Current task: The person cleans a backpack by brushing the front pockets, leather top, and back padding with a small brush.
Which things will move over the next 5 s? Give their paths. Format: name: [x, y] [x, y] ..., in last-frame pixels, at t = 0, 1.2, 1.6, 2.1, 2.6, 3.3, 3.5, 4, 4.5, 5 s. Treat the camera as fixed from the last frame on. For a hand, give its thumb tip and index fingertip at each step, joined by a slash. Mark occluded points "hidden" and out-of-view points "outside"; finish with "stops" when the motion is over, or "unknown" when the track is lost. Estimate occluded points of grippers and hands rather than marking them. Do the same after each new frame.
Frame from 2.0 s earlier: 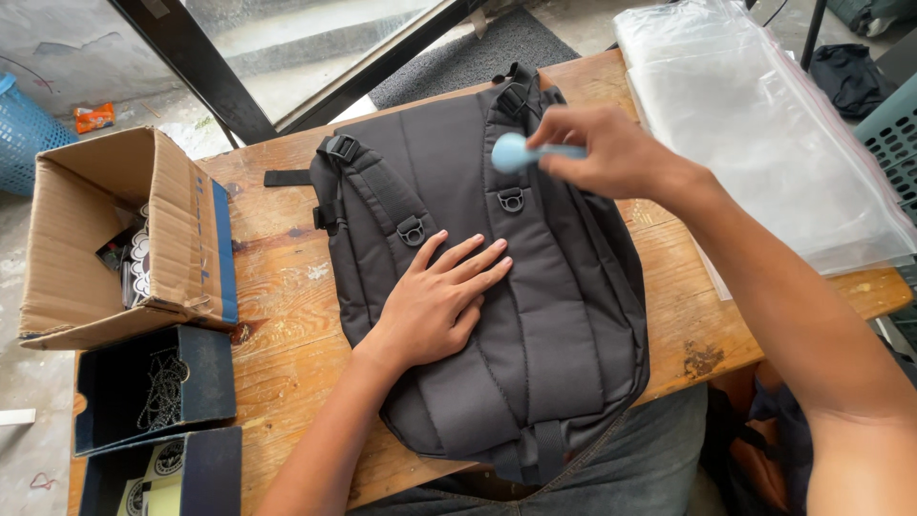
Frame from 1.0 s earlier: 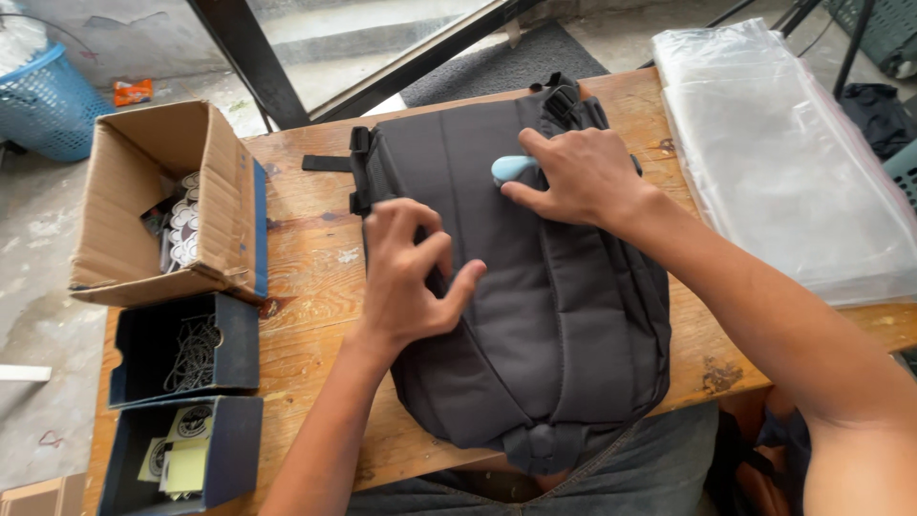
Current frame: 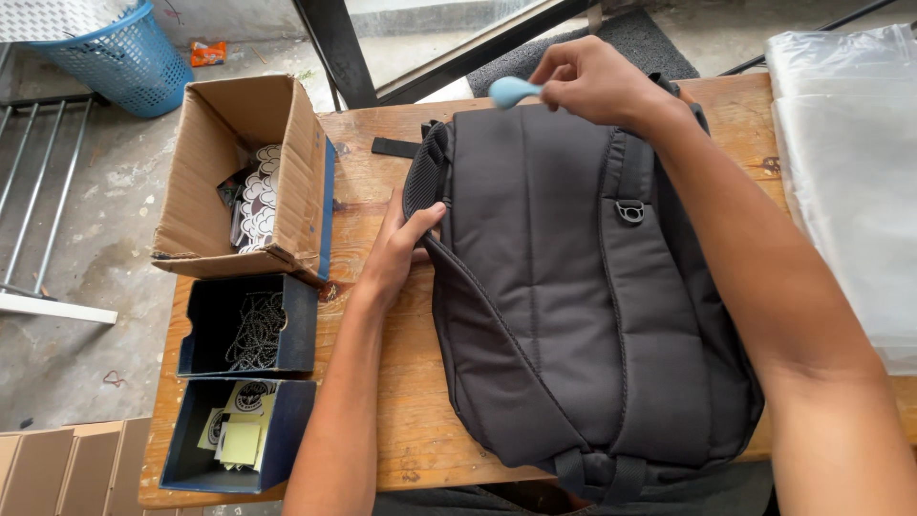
small light blue brush: [519, 90] [566, 314] [541, 392] [519, 358] [528, 398] [523, 356] [501, 431] [525, 219] [532, 110] [539, 160]
left hand: [436, 208]/[435, 181] [415, 206]/[437, 195] [489, 271]/[487, 197] [495, 258]/[501, 213] [495, 254]/[501, 207] [490, 256]/[486, 200] [481, 251]/[487, 198] [495, 278]/[439, 193] [492, 269]/[486, 191] [488, 272]/[486, 198]
right hand: [559, 89]/[545, 91] [577, 311]/[560, 292] [543, 402]/[543, 411] [550, 365]/[532, 351] [568, 411]/[551, 393] [558, 404]/[525, 398] [539, 411]/[515, 389] [553, 241]/[529, 235] [564, 108]/[551, 98] [567, 140]/[555, 133]

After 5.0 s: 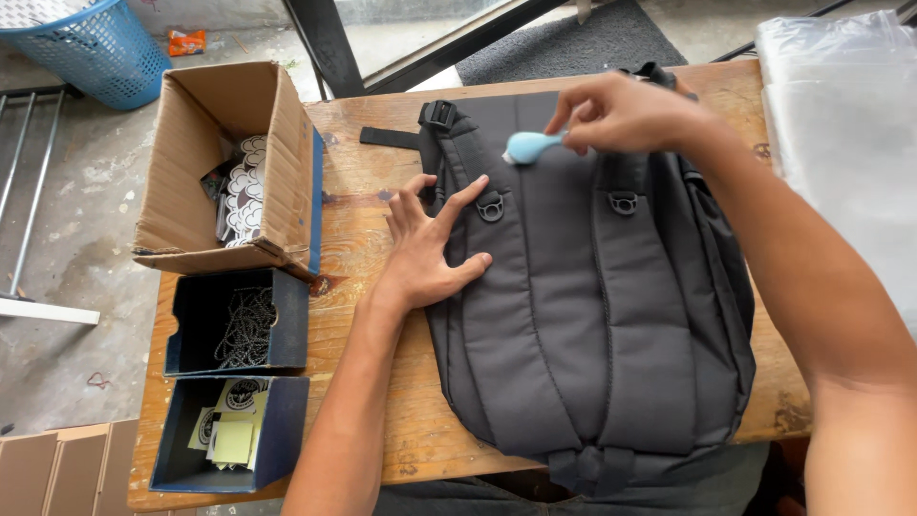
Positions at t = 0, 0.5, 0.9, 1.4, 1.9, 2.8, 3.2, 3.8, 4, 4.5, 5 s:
small light blue brush: [536, 145] [692, 165] [701, 176] [696, 189] [653, 312] [819, 149] [811, 165] [706, 284] [690, 225] [505, 122] [469, 183]
left hand: [486, 260]/[483, 185] [494, 261]/[498, 182] [701, 266]/[622, 202] [626, 256]/[565, 204] [590, 261]/[564, 215] [614, 281]/[579, 223] [641, 279]/[591, 223] [548, 239]/[556, 193] [480, 214]/[458, 161] [506, 238]/[435, 183] [444, 215]/[433, 186]
right hand: [564, 124]/[552, 118] [702, 186]/[705, 165] [723, 198]/[718, 182] [699, 214]/[707, 195] [686, 321]/[661, 298] [803, 186]/[808, 171] [814, 192]/[820, 181] [729, 328]/[717, 307] [723, 238]/[723, 224] [528, 146]/[517, 135] [492, 191]/[482, 172]

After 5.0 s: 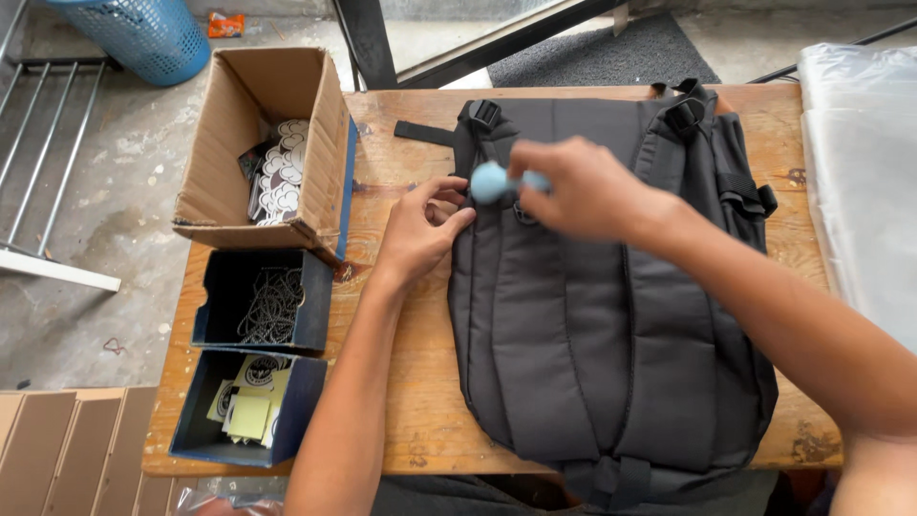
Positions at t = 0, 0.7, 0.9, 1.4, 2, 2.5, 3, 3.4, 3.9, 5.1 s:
small light blue brush: [502, 181] [492, 397] [526, 388] [571, 115] [534, 65] [489, 94] [715, 290] [768, 292] [771, 285] [527, 296]
left hand: [471, 212]/[463, 182] [482, 211]/[468, 185] [513, 240]/[466, 183] [515, 247]/[470, 184] [515, 248]/[471, 189] [516, 252]/[471, 187] [499, 215]/[472, 178] [522, 235]/[472, 184] [520, 233]/[474, 183] [525, 210]/[506, 191]
right hand: [524, 191]/[515, 171] [533, 397]/[514, 370] [569, 410]/[543, 396] [609, 108]/[601, 102] [556, 81]/[560, 76] [510, 113]/[505, 91] [660, 335]/[733, 312] [695, 329]/[772, 328] [686, 336]/[751, 323] [556, 357]/[566, 320]

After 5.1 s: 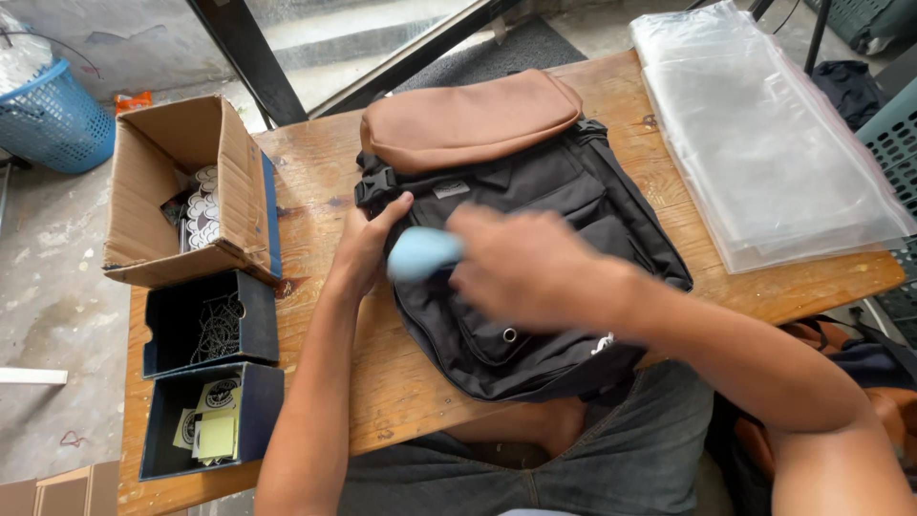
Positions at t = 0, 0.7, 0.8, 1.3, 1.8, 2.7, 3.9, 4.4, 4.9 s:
small light blue brush: [430, 252] [607, 171] [611, 141] [509, 92] [509, 223] [506, 274] [519, 387] [495, 470] [467, 350]
left hand: [421, 189]/[408, 182] [402, 209]/[364, 184] [401, 213]/[326, 158] [395, 214]/[397, 158] [403, 218]/[403, 160] [464, 285]/[428, 182] stops
right hand: [464, 295]/[468, 266] [602, 201]/[629, 198] [602, 166]/[634, 163] [514, 126]/[507, 114] [536, 239]/[520, 239] [524, 287]/[522, 277] [552, 400]/[532, 366] [518, 461]/[499, 472] [487, 356]/[478, 344]

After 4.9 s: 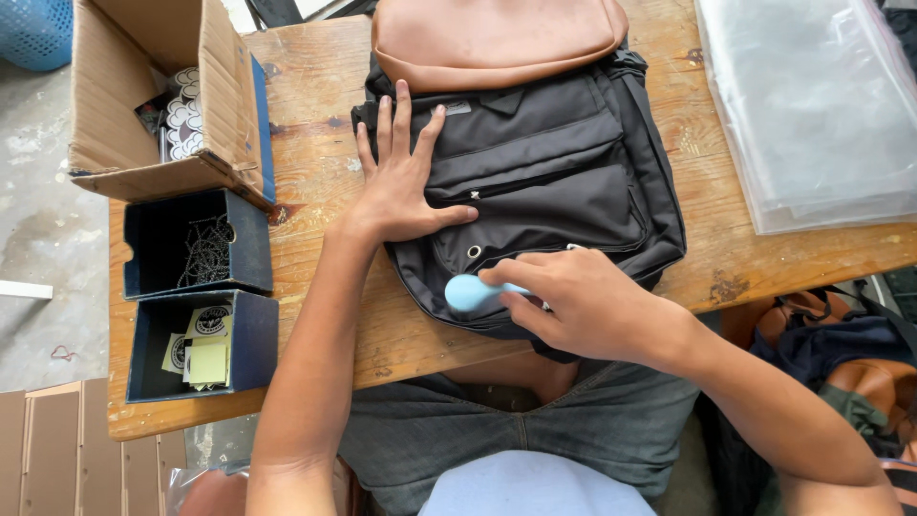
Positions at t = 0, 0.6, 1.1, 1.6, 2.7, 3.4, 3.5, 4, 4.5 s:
small light blue brush: [479, 292] [518, 261] [484, 301] [526, 304] [627, 266] [693, 235] [715, 222] [663, 253] [623, 221]
black backpack with brown leather panel: [520, 158] [520, 158] [520, 158] [520, 158] [515, 158] [540, 152] [554, 154] [543, 153] [536, 154]
left hand: [475, 216]/[443, 105] [477, 216]/[446, 108] [475, 219]/[441, 110] [475, 216]/[447, 109] [579, 221]/[581, 209] [570, 243]/[570, 214] [563, 271]/[555, 248] [483, 291]/[475, 293] [463, 275]/[456, 281]
right hand: [500, 300]/[490, 287] [535, 274]/[521, 269] [523, 296]/[488, 283] [564, 268]/[574, 270] [661, 275]/[641, 250] [699, 282]/[686, 254] [734, 242]/[739, 224] [670, 248]/[685, 256] [648, 235]/[655, 238]

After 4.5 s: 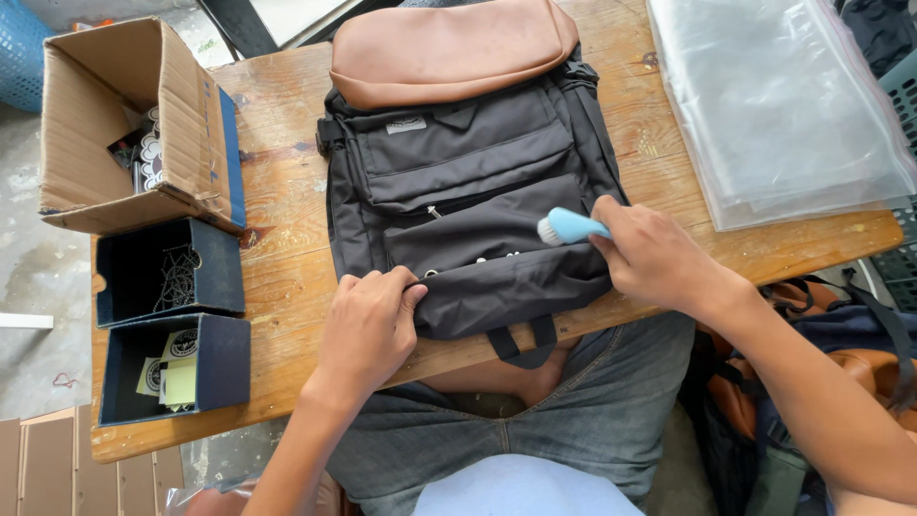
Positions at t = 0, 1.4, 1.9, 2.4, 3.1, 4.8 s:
small light blue brush: [575, 226] [451, 339] [415, 371] [709, 278] [645, 255] [607, 207]
black backpack with brown leather panel: [470, 169] [458, 176] [459, 172] [477, 166] [511, 156] [468, 168]
left hand: [419, 287]/[413, 294] [433, 260]/[411, 275] [440, 266]/[431, 272] [428, 281]/[419, 287] [574, 224]/[552, 246] unknown
right hand: [599, 238]/[606, 241] [462, 376]/[455, 363] [446, 356]/[430, 356] [717, 295]/[721, 288] [670, 262]/[671, 240] [589, 227]/[623, 233]

